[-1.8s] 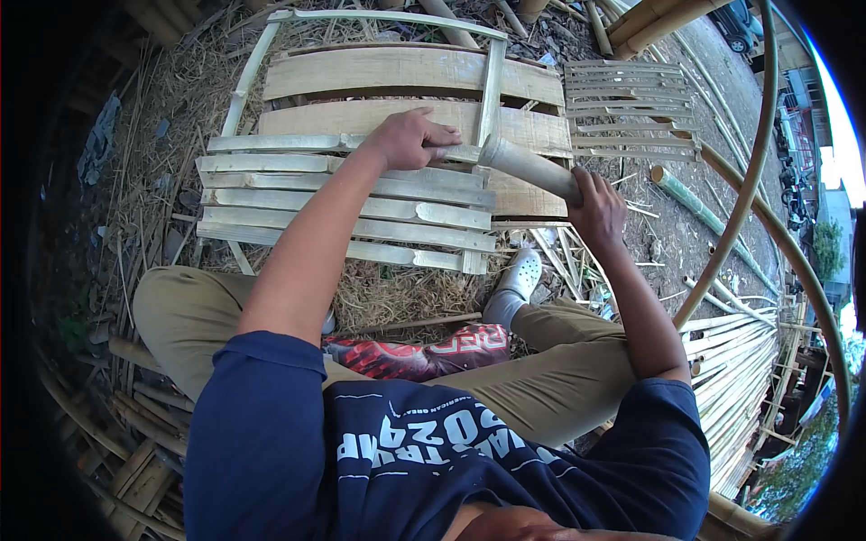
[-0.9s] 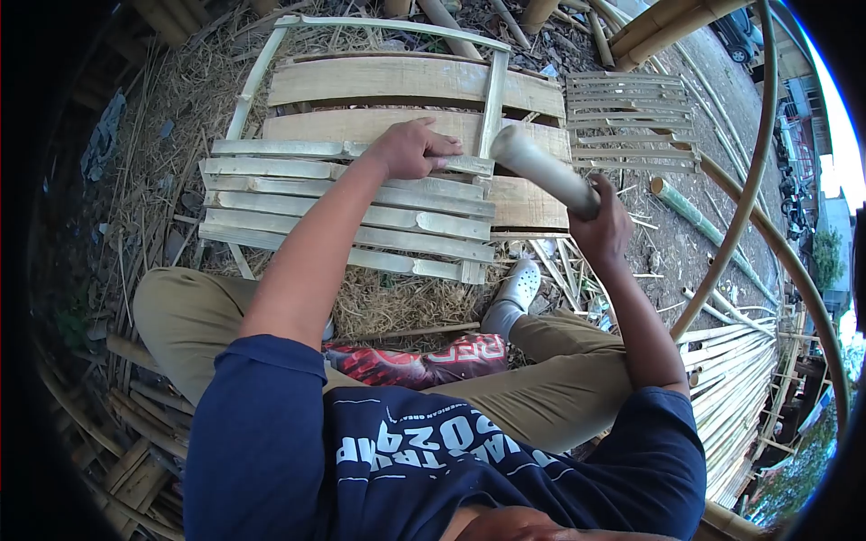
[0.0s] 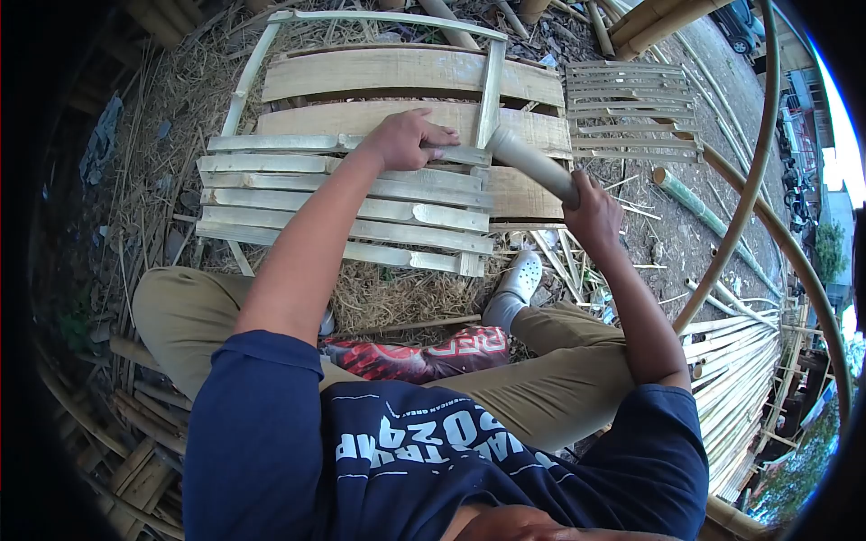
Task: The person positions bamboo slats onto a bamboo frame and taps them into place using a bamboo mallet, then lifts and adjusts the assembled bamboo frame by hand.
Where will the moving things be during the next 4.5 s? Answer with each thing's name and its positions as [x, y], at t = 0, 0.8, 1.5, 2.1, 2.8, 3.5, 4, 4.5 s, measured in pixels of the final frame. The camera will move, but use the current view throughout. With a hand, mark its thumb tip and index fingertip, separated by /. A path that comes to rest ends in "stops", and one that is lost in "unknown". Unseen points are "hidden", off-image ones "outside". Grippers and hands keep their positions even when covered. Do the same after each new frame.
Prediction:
short bamboo tube mallet: [536, 168] [551, 93] [540, 95] [538, 146] [535, 174] [568, 157] [540, 158] [529, 175]
left hand: [442, 155]/[458, 144] [492, 164]/[493, 132] [484, 154]/[489, 138] [463, 128]/[480, 89] [470, 112]/[475, 93] [471, 112]/[475, 94] [471, 114]/[475, 95] [472, 103]/[475, 87]
right hand: [573, 199]/[576, 183] [586, 134]/[589, 115] [574, 134]/[574, 114] [569, 175]/[579, 155] [578, 188]/[583, 168] [590, 181]/[599, 164] [581, 184]/[583, 172] [572, 196]/[573, 177]

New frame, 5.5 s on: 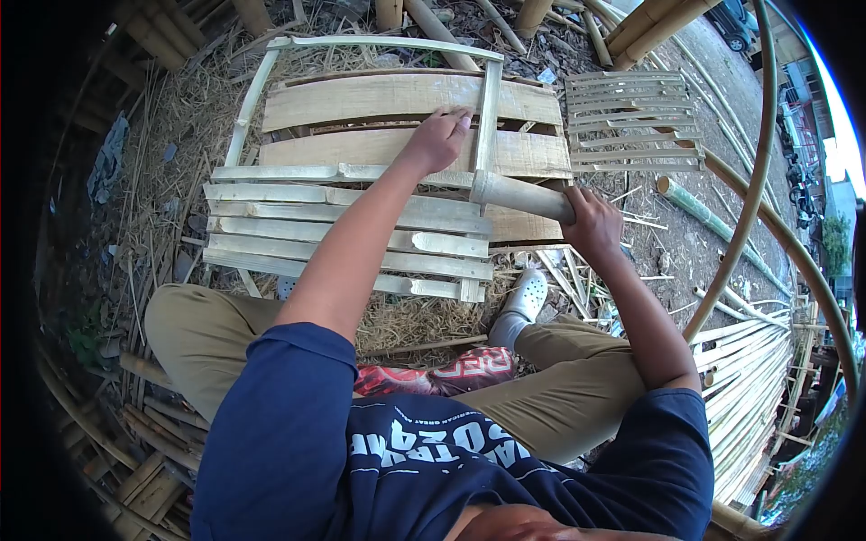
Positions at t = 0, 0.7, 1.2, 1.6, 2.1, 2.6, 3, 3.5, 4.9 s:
short bamboo tube mallet: [528, 199] [532, 194] [521, 196] [529, 194] [533, 182] [563, 161] [534, 191] [526, 190] [560, 158]
right hand: [569, 214]/[568, 196] [574, 209]/[570, 192] [571, 210]/[568, 191] [571, 210]/[567, 191] [574, 206]/[574, 190] [579, 199]/[581, 179] [576, 209]/[575, 191] [574, 210]/[573, 193] [589, 194]/[582, 179]

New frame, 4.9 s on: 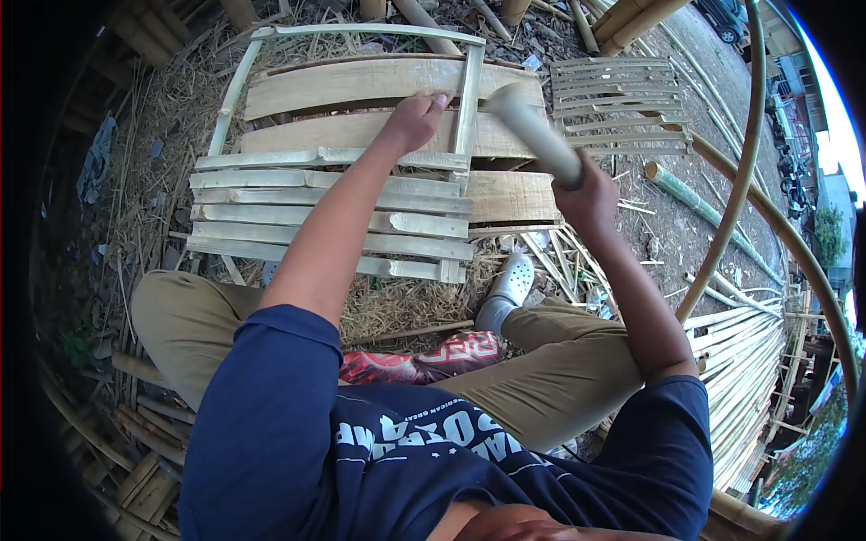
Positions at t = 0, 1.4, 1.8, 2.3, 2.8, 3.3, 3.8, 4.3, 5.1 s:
short bamboo tube mallet: [540, 137] [516, 149] stops
partly slatted bamboo frame: [334, 158] [334, 158] [334, 158] [334, 158] [332, 155] [337, 156] [335, 147] [347, 138] [352, 117]
left hand: [442, 95]/[449, 92] [363, 368]/[388, 361] [365, 206]/[357, 225] [197, 224]/[199, 183] [207, 165]/[197, 141] [223, 164]/[207, 158] [203, 178]/[211, 190] [200, 171]/[214, 181] [192, 169]/[204, 171]
right hand: [571, 172]/[563, 157] [485, 357]/[458, 349] [487, 236]/[473, 222] [482, 173]/[498, 161] [457, 174]/[477, 172] [457, 173]/[472, 171] [459, 150]/[468, 148] [482, 142]/[488, 138] [512, 109]/[509, 110]

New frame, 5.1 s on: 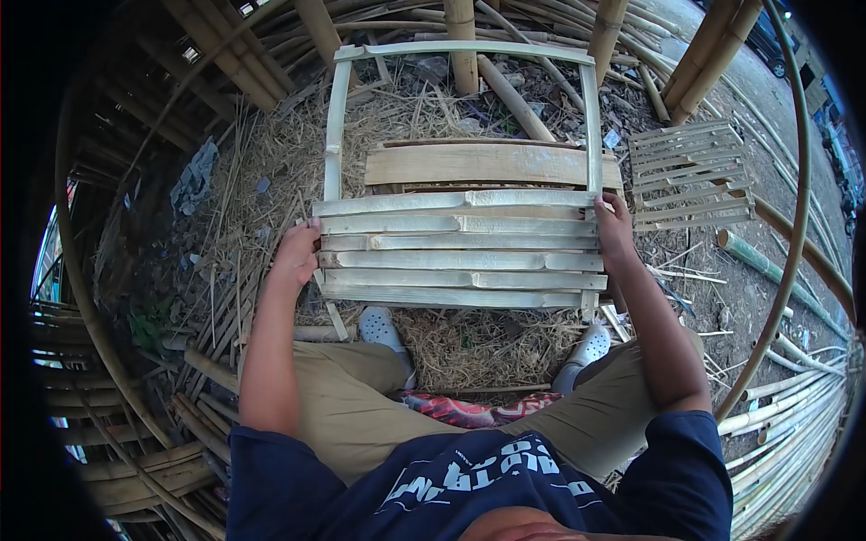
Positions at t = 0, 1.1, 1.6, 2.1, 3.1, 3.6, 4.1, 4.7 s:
partly slatted bamboo frame: [461, 195] [465, 195] [436, 162] [454, 158] [425, 171] [460, 207] [468, 190] [470, 184]
left hand: [318, 217]/[327, 221] [302, 204]/[324, 218] [263, 194]/[294, 203] [255, 198]/[290, 210] [308, 222]/[343, 225] [396, 261]/[412, 262] [443, 259]/[446, 261] [458, 260]/[449, 278]
right hand: [595, 195]/[592, 195] [604, 185]/[599, 186] [619, 165]/[613, 169] [590, 198]/[618, 173] [528, 225]/[520, 226] [551, 216]/[554, 209] [562, 188]/[563, 181] [549, 187]/[562, 170]

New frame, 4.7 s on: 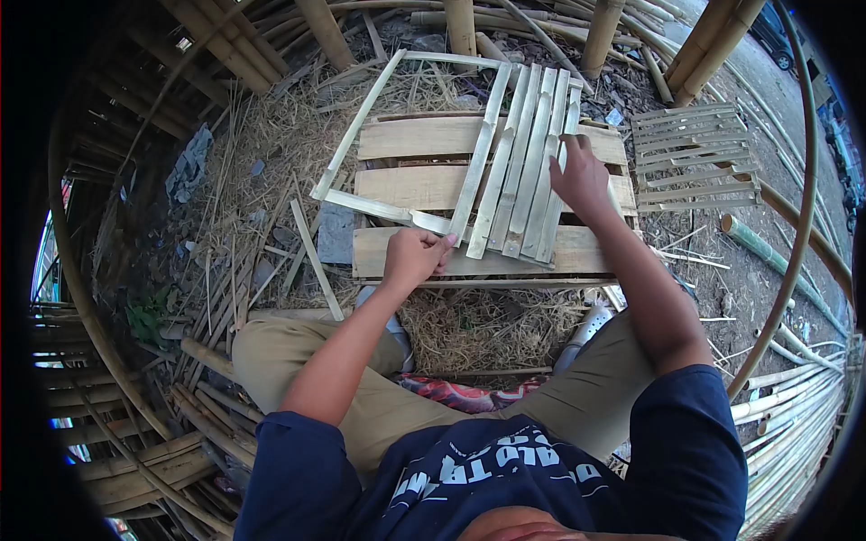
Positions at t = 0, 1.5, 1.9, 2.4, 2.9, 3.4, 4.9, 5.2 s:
short bamboo tube mallet: [613, 203] [613, 203] [613, 203] [613, 203] [613, 203] [613, 203] [627, 243] [595, 255]
partly slatted bamboo frame: [467, 157] [467, 145] [472, 147] [478, 150] [481, 149] [485, 147] [482, 147] [493, 149]
left hand: [455, 236]/[445, 255] [328, 188]/[317, 177] [350, 220]/[334, 210] [362, 217]/[330, 201] [480, 246]/[478, 213] [478, 241]/[475, 220] [476, 241]/[476, 221] [527, 221]/[513, 189]
right hand: [551, 161]/[564, 143] [517, 245]/[531, 180] [543, 244]/[544, 181] [514, 248]/[519, 199] [508, 250]/[512, 212] [506, 249]/[512, 212] [625, 192]/[630, 181] [590, 189]/[592, 175]

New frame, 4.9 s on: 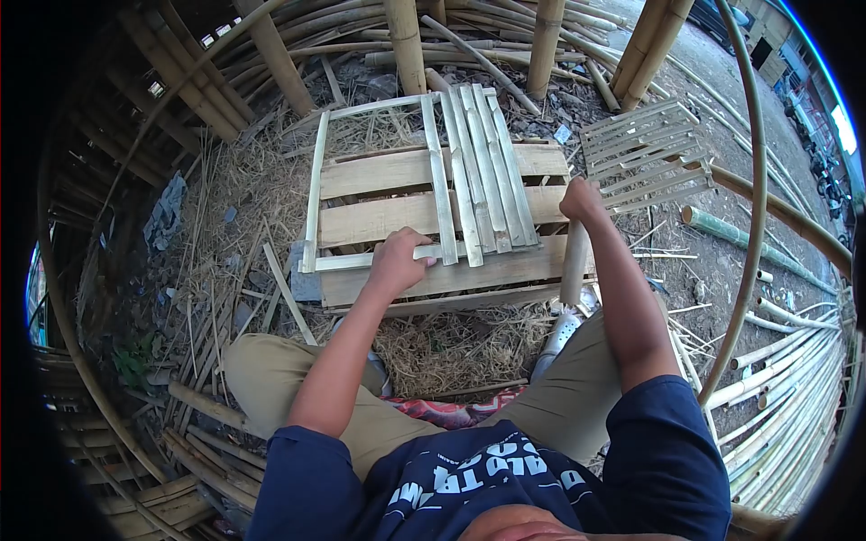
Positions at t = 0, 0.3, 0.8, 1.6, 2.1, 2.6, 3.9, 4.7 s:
short bamboo tube mallet: [575, 246] [535, 258] [413, 233] [309, 229] [316, 242] [342, 260] [361, 262] [316, 268]
partly slatted bamboo frame: [425, 176] [430, 176] [431, 177] [425, 177] [423, 175] [425, 186] [428, 178] [407, 180]
left hand: [430, 262]/[428, 244] [467, 236]/[453, 209] [406, 250]/[403, 225] [314, 235]/[313, 239] [321, 249]/[321, 247] [355, 280]/[352, 270] [374, 282]/[366, 268] [354, 270]/[334, 244]
right hand: [569, 200]/[574, 189] [526, 200]/[529, 188] [507, 197]/[533, 185] [516, 212]/[526, 213] [524, 185]/[530, 186] [528, 182]/[537, 171] [490, 248]/[487, 225] [437, 244]/[436, 216]

